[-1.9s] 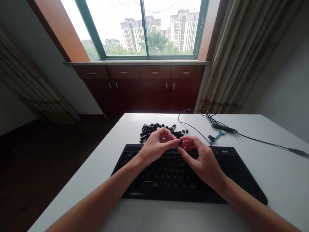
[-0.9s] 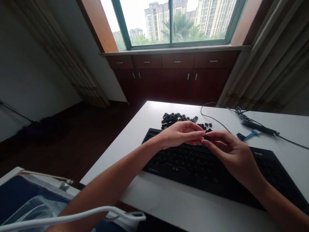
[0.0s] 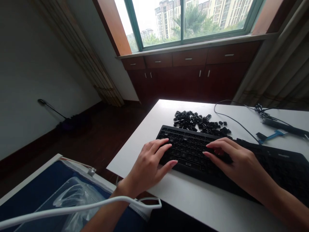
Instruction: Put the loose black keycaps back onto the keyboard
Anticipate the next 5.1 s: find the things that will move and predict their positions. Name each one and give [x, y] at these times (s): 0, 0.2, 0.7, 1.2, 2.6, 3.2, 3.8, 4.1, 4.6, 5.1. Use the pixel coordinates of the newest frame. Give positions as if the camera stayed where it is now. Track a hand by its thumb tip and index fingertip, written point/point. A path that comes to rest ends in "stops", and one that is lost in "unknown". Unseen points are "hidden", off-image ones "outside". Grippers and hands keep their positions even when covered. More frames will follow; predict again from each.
left hand: [173, 162]/[172, 145] [180, 165]/[179, 148] [182, 164]/[179, 147] [190, 170]/[185, 148] [202, 178]/[200, 158] [200, 175]/[200, 157] [200, 175]/[199, 159] [200, 176]/[200, 156] [201, 176]/[199, 150] [200, 175]/[200, 153]
right hand: [209, 156]/[208, 148] [210, 154]/[207, 145] [210, 153]/[208, 146] [208, 157]/[209, 151] [207, 157]/[200, 154] [206, 156]/[200, 154] [205, 162]/[197, 157] [205, 158]/[201, 159] [204, 153]/[203, 145] [203, 157]/[200, 152]

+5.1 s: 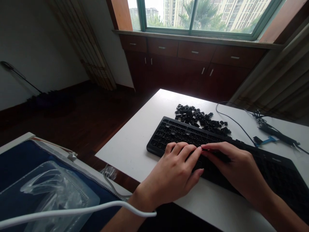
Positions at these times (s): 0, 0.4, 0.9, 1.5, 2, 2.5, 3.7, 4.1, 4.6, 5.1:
left hand: [204, 172]/[204, 149] [207, 175]/[205, 150] [188, 156]/[192, 140] [157, 139]/[161, 126] [163, 139]/[168, 126] [196, 119]/[201, 114] [190, 118]/[191, 120] [191, 119]/[190, 121] [189, 119]/[189, 121] [193, 131]/[197, 130]
right hand: [206, 153]/[203, 148] [209, 140]/[207, 139] [192, 120]/[192, 127] [188, 125]/[188, 128] [210, 116]/[207, 120] [246, 126]/[242, 124] [231, 131]/[227, 129] [208, 124]/[206, 125] [202, 122]/[201, 125] [214, 134]/[211, 130]

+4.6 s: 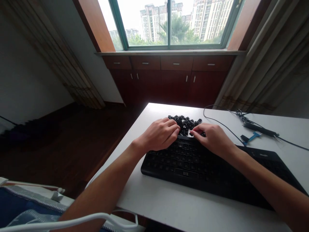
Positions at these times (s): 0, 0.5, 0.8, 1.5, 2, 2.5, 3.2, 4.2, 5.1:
left hand: [179, 132]/[180, 133] [185, 144]/[189, 141] [180, 148]/[191, 147] [182, 148]/[193, 146] [186, 145]/[192, 143] [186, 142]/[190, 140] [195, 149]/[193, 135] [196, 151]/[194, 136] [179, 128]/[182, 127]
right hand: [192, 131]/[192, 134] [204, 142]/[202, 139] [200, 147]/[196, 144] [200, 151]/[192, 143] [194, 153]/[192, 149] [190, 153]/[189, 150] [199, 144]/[196, 145] [200, 144]/[197, 144] [190, 154]/[187, 150]

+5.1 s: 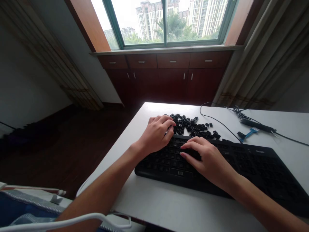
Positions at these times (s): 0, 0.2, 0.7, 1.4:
left hand: [173, 128]/[177, 127] [167, 124]/[171, 122] [165, 124]/[165, 124] [165, 120]/[169, 121]
right hand: [184, 153]/[181, 150] [186, 153]/[183, 150] [194, 145]/[190, 143] [204, 137]/[203, 135]

